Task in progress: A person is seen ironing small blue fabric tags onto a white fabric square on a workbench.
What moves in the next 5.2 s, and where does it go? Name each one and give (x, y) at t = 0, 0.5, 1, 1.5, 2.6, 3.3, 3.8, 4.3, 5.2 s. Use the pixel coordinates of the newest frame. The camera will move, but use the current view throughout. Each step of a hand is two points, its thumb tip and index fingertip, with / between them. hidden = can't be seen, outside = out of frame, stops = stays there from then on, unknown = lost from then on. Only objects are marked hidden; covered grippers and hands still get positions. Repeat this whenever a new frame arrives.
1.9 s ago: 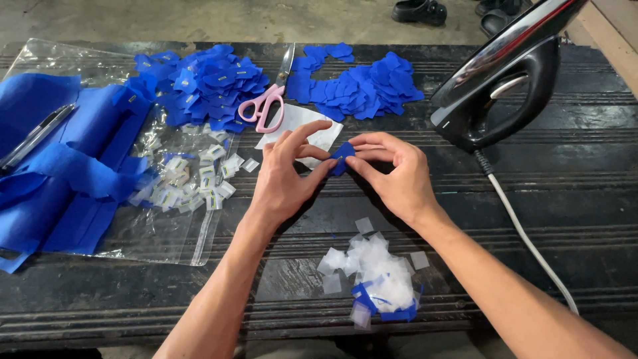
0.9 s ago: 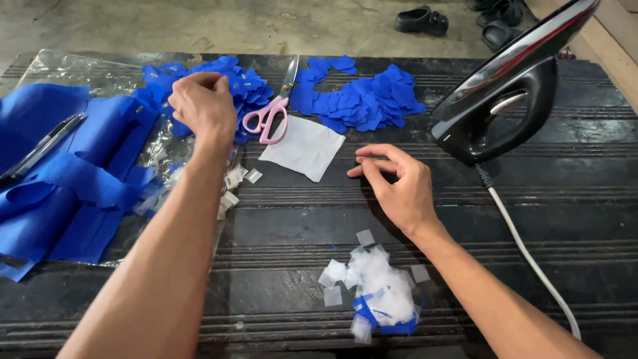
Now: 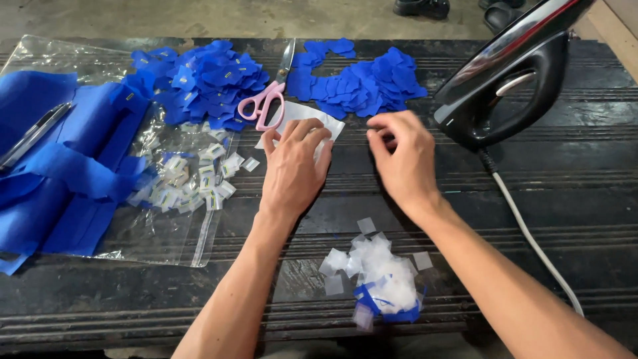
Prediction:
blue fabric tag: hidden hidden (389, 106) (386, 98) (351, 161) stops
small clear transfer label film: (250, 164) (250, 164) (250, 164) (250, 164) (250, 164) (250, 164) (304, 154) (360, 144) (362, 149)
left hand: (330, 144)/(329, 138) (329, 144)/(330, 138) (328, 143)/(329, 138) (326, 143)/(329, 137) (326, 145)/(326, 138) (269, 165)/(256, 144) (270, 147)/(266, 122) (351, 145)/(343, 114) (359, 153)/(355, 131)
right hand: (374, 132)/(370, 123) (368, 115)/(372, 103) (378, 104)/(374, 99) (379, 108)/(386, 96) (355, 166)/(356, 150) (364, 150)/(363, 147) (361, 159)/(364, 152) (360, 158)/(365, 136) (360, 160)/(368, 145)

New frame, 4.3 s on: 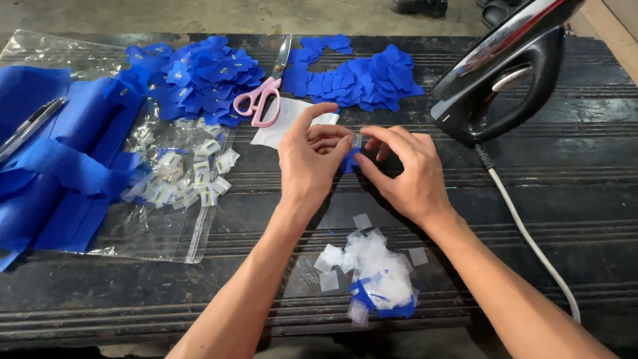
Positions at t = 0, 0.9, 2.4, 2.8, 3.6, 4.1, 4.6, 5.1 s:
small clear transfer label film: (356, 141) (358, 146) (357, 154) (363, 143) (349, 154) stops
left hand: (348, 142)/(339, 110) (355, 149)/(351, 127) (350, 151)/(341, 123) (348, 159)/(341, 138) (344, 166)/(340, 143) stops
right hand: (357, 155)/(361, 132) (356, 157)/(364, 141) (357, 163)/(356, 160) (367, 150)/(368, 141) (352, 161)/(351, 144) stops

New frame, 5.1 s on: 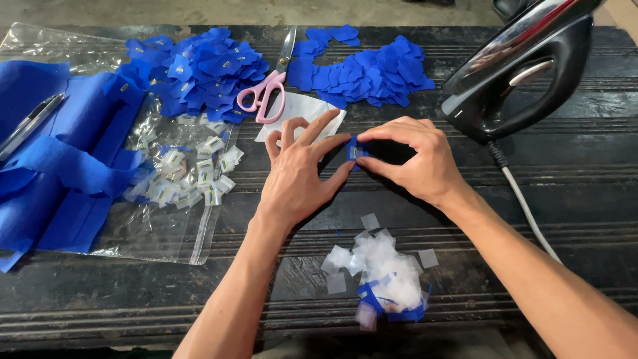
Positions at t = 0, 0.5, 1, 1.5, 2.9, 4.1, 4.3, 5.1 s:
white fabric square: (301, 124) (301, 124) (301, 124) (301, 124) (301, 124) (301, 123) (304, 125) (337, 128)
left hand: (349, 166)/(348, 140) (348, 166)/(348, 139) (348, 166)/(348, 139) (347, 167)/(349, 140) (347, 167)/(349, 140) (313, 140)/(314, 118) (318, 138)/(318, 118) (333, 138)/(337, 119)
right hand: (359, 159)/(359, 138) (359, 160)/(358, 140) (358, 161)/(358, 140) (358, 162)/(358, 138) (359, 163)/(361, 135) (356, 164)/(360, 136) (358, 163)/(360, 136) (368, 120)/(362, 120)

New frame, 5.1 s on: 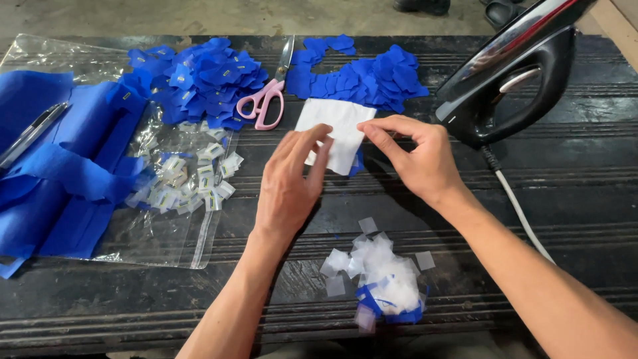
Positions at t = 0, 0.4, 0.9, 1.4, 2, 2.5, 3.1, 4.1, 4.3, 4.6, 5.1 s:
white fabric square: (334, 135) (352, 148) (353, 158) stops
black and chrome clothes iron: (512, 74) (512, 74) (512, 74) (512, 74) (512, 74) (515, 70) (449, 83) (437, 163) (435, 163) stops
left hand: (331, 144)/(334, 126) (324, 150)/(321, 149) (327, 155)/(322, 151) (336, 154)/(330, 142) (340, 164)/(329, 148) stops
right hand: (364, 127)/(358, 127) (375, 142)/(378, 129) (391, 134)/(394, 130) (368, 167)/(372, 150) (508, 109)/(510, 129) (535, 93)/(538, 96) (461, 61)/(471, 63) (419, 155)/(442, 126) (418, 153)/(441, 125) (419, 154)/(443, 125) (418, 149)/(441, 123)

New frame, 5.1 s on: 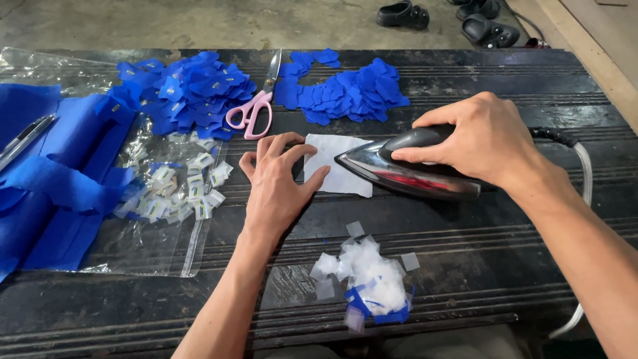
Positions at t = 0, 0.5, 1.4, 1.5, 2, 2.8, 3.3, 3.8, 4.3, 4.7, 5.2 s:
white fabric square: (339, 165) (339, 165) (339, 165) (339, 165) (339, 165) (340, 163) (337, 161) (334, 158) (325, 131) (299, 135) (290, 136)
black and chrome clothes iron: (415, 164) (416, 168) (439, 127) (449, 96) (475, 73) (470, 76) stops
left hand: (327, 171)/(317, 156) (327, 171)/(317, 156) (327, 171)/(316, 157) (327, 170)/(315, 156) (327, 171)/(315, 157) (354, 200)/(339, 167) (338, 180)/(335, 172) (330, 168)/(327, 170) (303, 144)/(304, 143) (302, 155)/(305, 152) (295, 159)/(291, 154)
right hand: (400, 154)/(420, 130) (400, 162)/(419, 133) (431, 94)/(450, 100) (460, 59)/(473, 69) (506, 63)/(506, 79) (500, 73)/(499, 97) (401, 138)/(409, 130) (352, 171)/(353, 169) (349, 177)/(348, 172) stops

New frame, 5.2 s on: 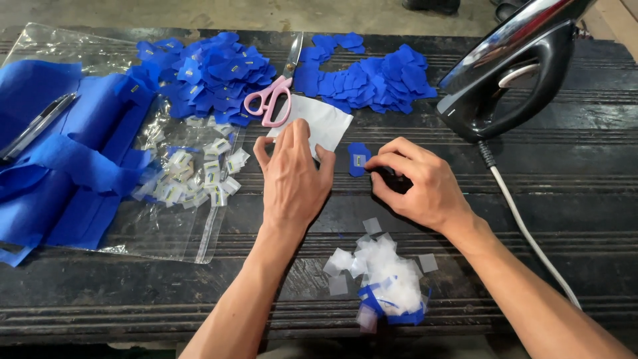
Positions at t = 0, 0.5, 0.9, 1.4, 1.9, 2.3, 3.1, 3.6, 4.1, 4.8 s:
small clear transfer label film: (359, 160) (359, 160) (359, 161) (358, 162) (359, 163) (376, 170) (371, 209) stops
left hand: (315, 150)/(311, 144) (346, 157)/(345, 135) (353, 171)/(353, 151) (352, 172)/(353, 151) (352, 174)/(354, 151) (353, 174)/(354, 153) (349, 168)/(356, 151) (342, 165)/(348, 121) (344, 156)/(342, 115) (349, 165)/(345, 115)
right hand: (369, 171)/(367, 167) (371, 159)/(368, 150) (364, 166)/(364, 153) (363, 162)/(364, 154) (366, 161)/(362, 153) (376, 164)/(380, 166) (363, 157)/(360, 129) (351, 157)/(356, 123) (353, 160)/(358, 133) (349, 160)/(355, 135)

